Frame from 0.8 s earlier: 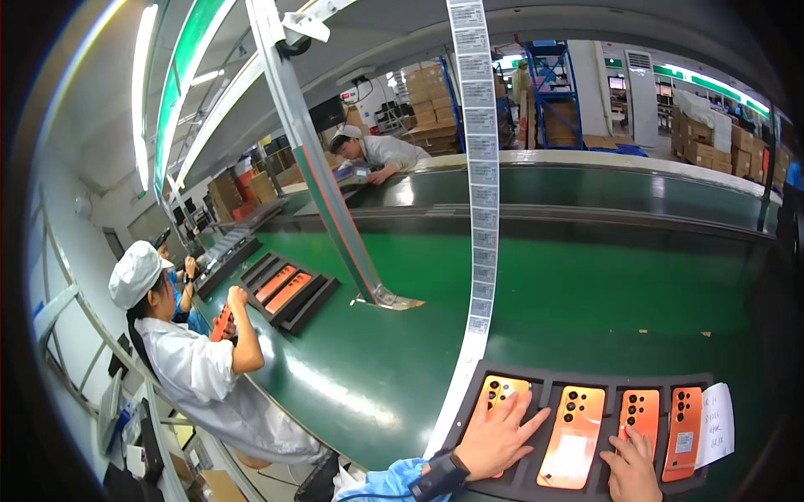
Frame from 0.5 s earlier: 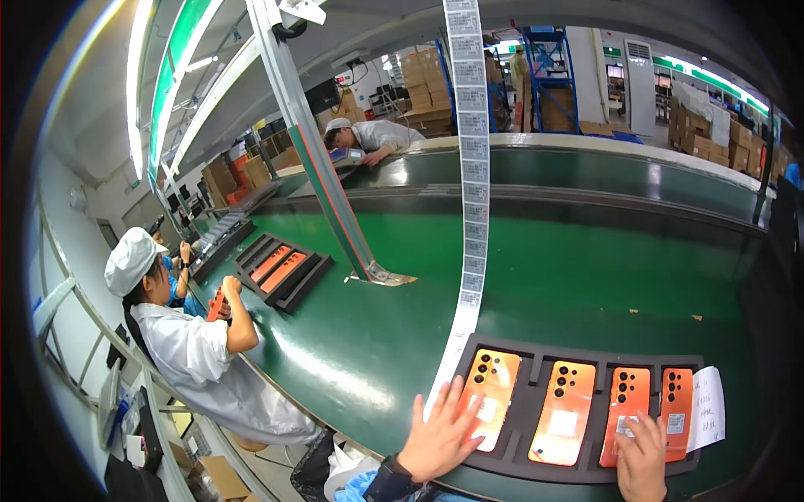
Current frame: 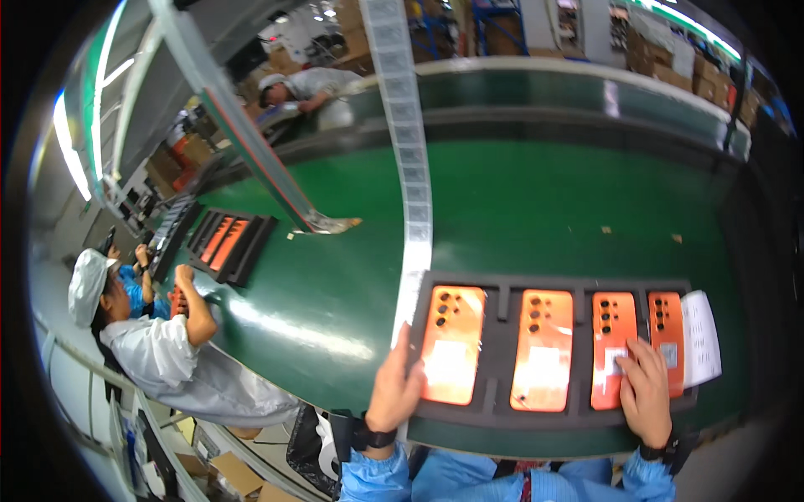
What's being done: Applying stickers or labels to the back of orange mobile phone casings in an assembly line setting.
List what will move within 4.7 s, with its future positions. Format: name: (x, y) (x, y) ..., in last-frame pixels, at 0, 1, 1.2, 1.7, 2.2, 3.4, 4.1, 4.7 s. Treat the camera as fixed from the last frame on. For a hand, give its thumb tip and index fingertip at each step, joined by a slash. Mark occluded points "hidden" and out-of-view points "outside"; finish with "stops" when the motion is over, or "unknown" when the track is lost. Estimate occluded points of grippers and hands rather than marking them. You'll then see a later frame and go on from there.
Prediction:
black foam tray of unlabeled orange phone casings: (224, 242) (224, 242) (224, 242) (224, 242) (224, 242) (224, 242) (224, 242) (283, 318)
left hand: (424, 364)/(406, 321) (418, 367)/(407, 331) (419, 370)/(406, 336) (415, 370)/(402, 339) (421, 375)/(410, 342) (423, 372)/(414, 343) (424, 363)/(413, 332) (299, 378)/(248, 358)

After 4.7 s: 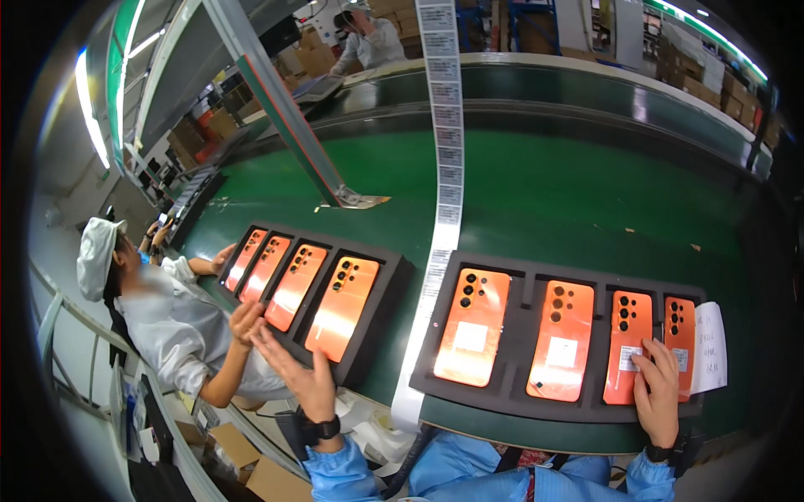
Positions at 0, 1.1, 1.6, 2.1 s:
black foam tray of unlabeled orange phone casings: (301, 290) (429, 378) (603, 343) (614, 329)
left hand: (314, 351)/(264, 326) (290, 416)/(294, 399) (371, 347)/(369, 299) (385, 345)/(388, 297)
right hand: (643, 377)/(639, 362) (534, 436)/(535, 376) (748, 353)/(739, 332) (745, 317)/(738, 279)

